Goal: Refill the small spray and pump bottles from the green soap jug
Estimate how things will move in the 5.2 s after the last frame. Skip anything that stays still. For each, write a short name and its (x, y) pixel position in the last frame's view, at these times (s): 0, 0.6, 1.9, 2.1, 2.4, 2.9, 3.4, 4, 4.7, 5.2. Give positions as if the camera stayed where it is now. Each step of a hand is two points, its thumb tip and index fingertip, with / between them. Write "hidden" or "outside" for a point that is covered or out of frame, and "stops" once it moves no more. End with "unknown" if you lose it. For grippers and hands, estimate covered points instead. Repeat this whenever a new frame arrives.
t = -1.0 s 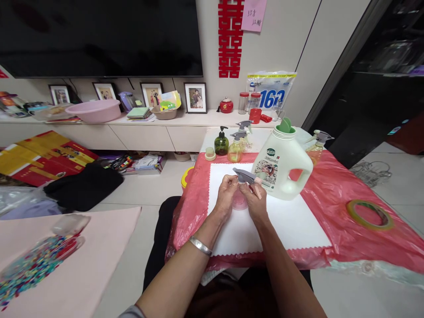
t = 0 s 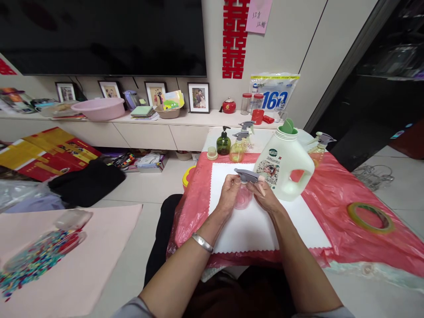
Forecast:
pink spray bottle: (242, 198) (242, 197) (240, 198) (237, 196) (234, 194) (238, 192) (276, 198) (334, 176) (322, 170) (326, 168)
grey spray head with pink trigger: (248, 176) (246, 176) (247, 176) (247, 175) (246, 176) (257, 171) (325, 173) (364, 157) (338, 155) (340, 154)
left hand: (240, 177)/(239, 181) (240, 177)/(238, 180) (238, 174)/(238, 178) (236, 178)/(237, 176) (248, 203)/(236, 180) (251, 212)/(235, 181) (241, 206)/(241, 190) (239, 204)/(239, 193) stops
right hand: (246, 185)/(242, 179) (242, 184)/(239, 176) (241, 186)/(242, 179) (242, 187)/(242, 178) (241, 187)/(239, 177) (248, 178)/(251, 173) (308, 181)/(319, 179) (352, 157)/(358, 161) (332, 156)/(339, 157) (333, 170)/(336, 170)

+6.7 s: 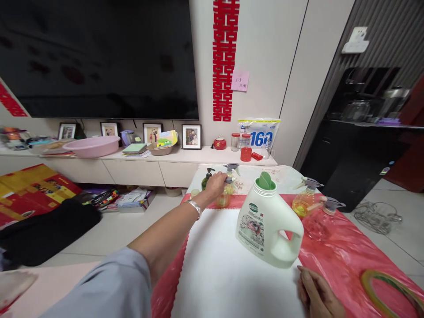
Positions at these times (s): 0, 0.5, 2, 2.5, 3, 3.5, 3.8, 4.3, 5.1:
yellow spray bottle: (223, 196) (215, 226) (213, 274) (217, 271) (218, 271) stops
grey spray head with yellow trigger: (227, 179) (216, 194) (212, 248) (212, 243) (211, 240) (223, 217) (216, 192) (211, 220) (213, 225)
left hand: (224, 184)/(228, 183) (213, 199)/(216, 197) (220, 278)/(208, 251) (223, 283)/(209, 250) (224, 286)/(209, 250) (225, 292)/(209, 250) (225, 290)/(209, 252) (225, 291)/(210, 251) (221, 288)/(208, 251)

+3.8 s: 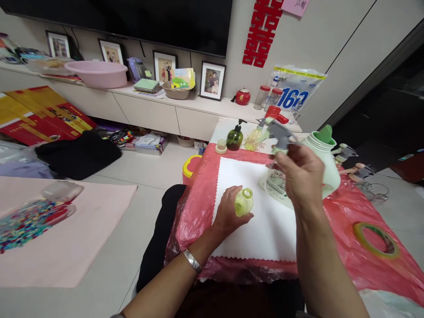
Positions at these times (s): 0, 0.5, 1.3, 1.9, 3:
grey spray head with yellow trigger: (280, 135) (237, 168) (238, 171) stops
pale green soap jug: (320, 166) (320, 166) (320, 166) (300, 172) (339, 226)
right hand: (274, 154)/(280, 148) (240, 165)/(239, 166) (348, 188)/(353, 183) (310, 186)/(314, 186) (374, 220)/(372, 214)

